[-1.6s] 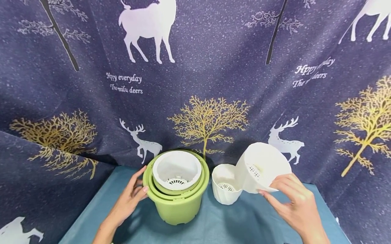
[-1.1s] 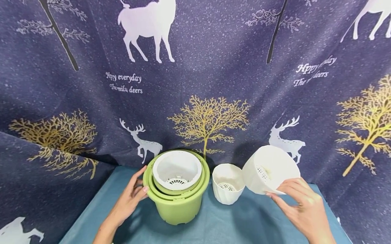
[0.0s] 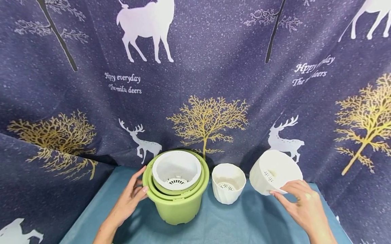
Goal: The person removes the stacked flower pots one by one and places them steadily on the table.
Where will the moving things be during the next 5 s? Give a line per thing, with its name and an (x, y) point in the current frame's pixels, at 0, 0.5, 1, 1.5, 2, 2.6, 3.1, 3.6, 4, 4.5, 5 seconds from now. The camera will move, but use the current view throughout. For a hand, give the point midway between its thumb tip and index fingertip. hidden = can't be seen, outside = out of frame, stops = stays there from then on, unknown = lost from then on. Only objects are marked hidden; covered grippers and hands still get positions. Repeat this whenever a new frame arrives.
white ribbed flower pot: (276, 172) (273, 176) (271, 178) (268, 180) (267, 182) (266, 184) stops
right hand: (274, 194) (272, 195) (270, 195) (268, 197) (266, 197) (263, 199) (263, 199) (262, 197) (262, 197) (262, 196) (263, 192)

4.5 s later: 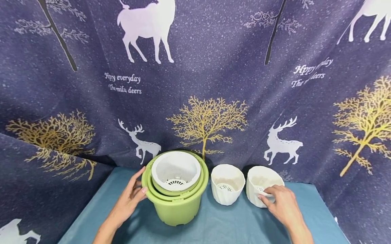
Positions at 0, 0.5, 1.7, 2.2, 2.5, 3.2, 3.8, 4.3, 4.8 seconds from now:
right hand: (261, 196) (262, 193) (251, 190) (243, 190) (235, 190) (222, 189) (207, 188) (200, 186) (191, 184)

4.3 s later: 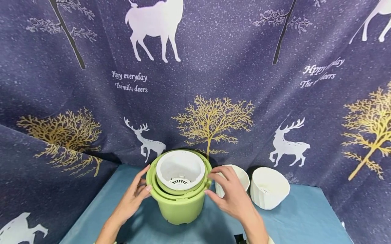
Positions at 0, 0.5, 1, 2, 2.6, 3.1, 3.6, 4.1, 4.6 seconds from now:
right hand: (205, 186) (196, 184) (191, 185) (185, 188) stops

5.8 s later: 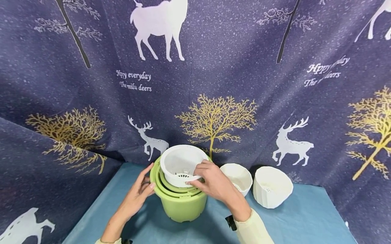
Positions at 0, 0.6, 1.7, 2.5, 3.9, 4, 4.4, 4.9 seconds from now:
white wide-rimmed flower pot: (185, 167) (185, 164) (188, 158) (202, 155) (238, 161) (241, 162) (262, 165) (281, 166)
right hand: (191, 184) (190, 180) (196, 174) (209, 175) (245, 183) (248, 183) (267, 187) (285, 188)

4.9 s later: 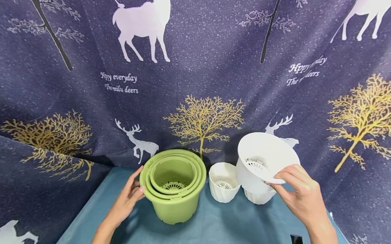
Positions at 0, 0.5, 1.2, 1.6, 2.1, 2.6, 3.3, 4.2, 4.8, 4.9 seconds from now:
white wide-rimmed flower pot: (266, 163) (285, 166) (303, 166) (313, 168) (315, 171) (313, 174) (307, 181) (304, 186) stops
right hand: (271, 184) (289, 186) (307, 181) (315, 182) (315, 184) (313, 187) (306, 194) (305, 198) stops

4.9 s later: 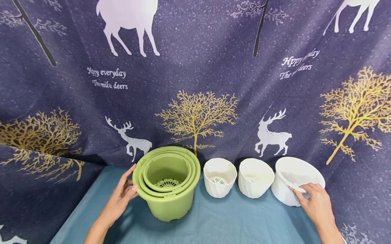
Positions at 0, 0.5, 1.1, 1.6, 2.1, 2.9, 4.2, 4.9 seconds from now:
right hand: (296, 192) (295, 190) (294, 190) (292, 185) (287, 181) (271, 173) (238, 171) (217, 170)

